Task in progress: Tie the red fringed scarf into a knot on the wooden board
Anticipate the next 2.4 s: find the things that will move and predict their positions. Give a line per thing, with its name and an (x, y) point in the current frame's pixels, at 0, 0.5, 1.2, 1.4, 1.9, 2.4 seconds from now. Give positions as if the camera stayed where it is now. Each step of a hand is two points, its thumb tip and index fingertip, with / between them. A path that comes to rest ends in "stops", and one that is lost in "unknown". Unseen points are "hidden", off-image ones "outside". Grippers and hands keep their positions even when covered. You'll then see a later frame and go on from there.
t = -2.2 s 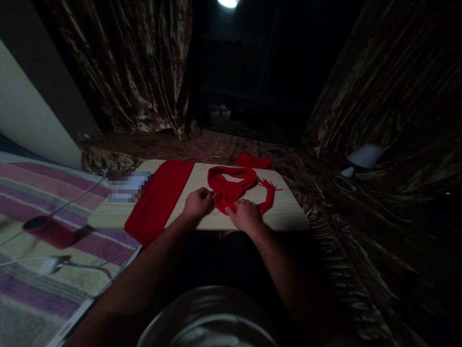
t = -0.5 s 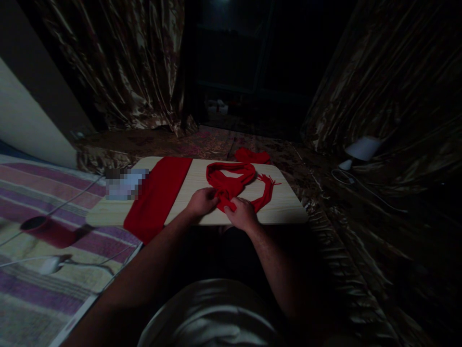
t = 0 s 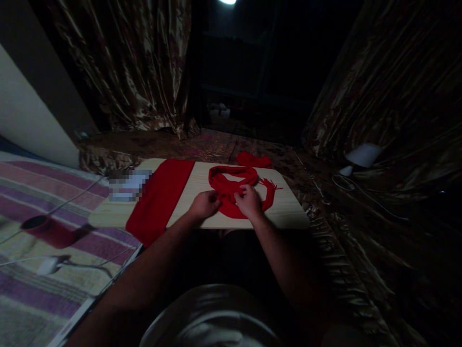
right hand: (235, 193)/(238, 189) (230, 196)/(237, 188) (231, 195)/(229, 193) (227, 198)/(227, 198) (228, 195)/(227, 191) (227, 197)/(225, 192)

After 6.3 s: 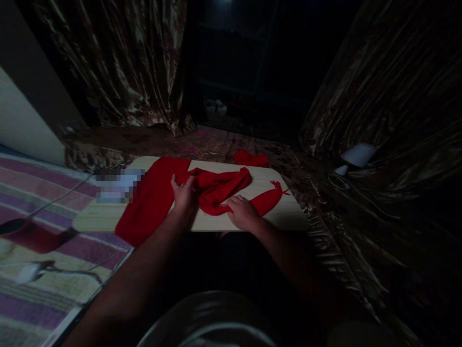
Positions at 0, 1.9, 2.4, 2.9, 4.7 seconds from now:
red fringed scarf: (220, 189) (210, 178) (210, 181) stops
left hand: (194, 178)/(179, 173) (150, 169)/(146, 169) unknown
right hand: (229, 211)/(226, 209) (261, 176)/(256, 172) (248, 186)/(251, 188) (252, 192)/(249, 188) (246, 196)/(247, 201)

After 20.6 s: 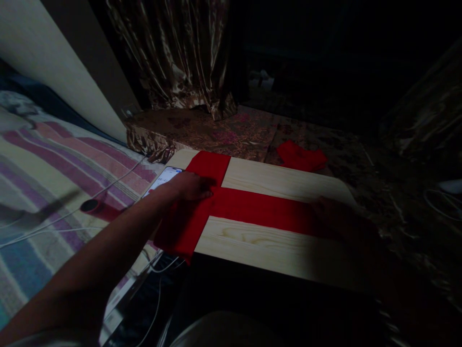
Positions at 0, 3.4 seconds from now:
right hand: (313, 204)/(319, 211) (343, 229)/(346, 224)

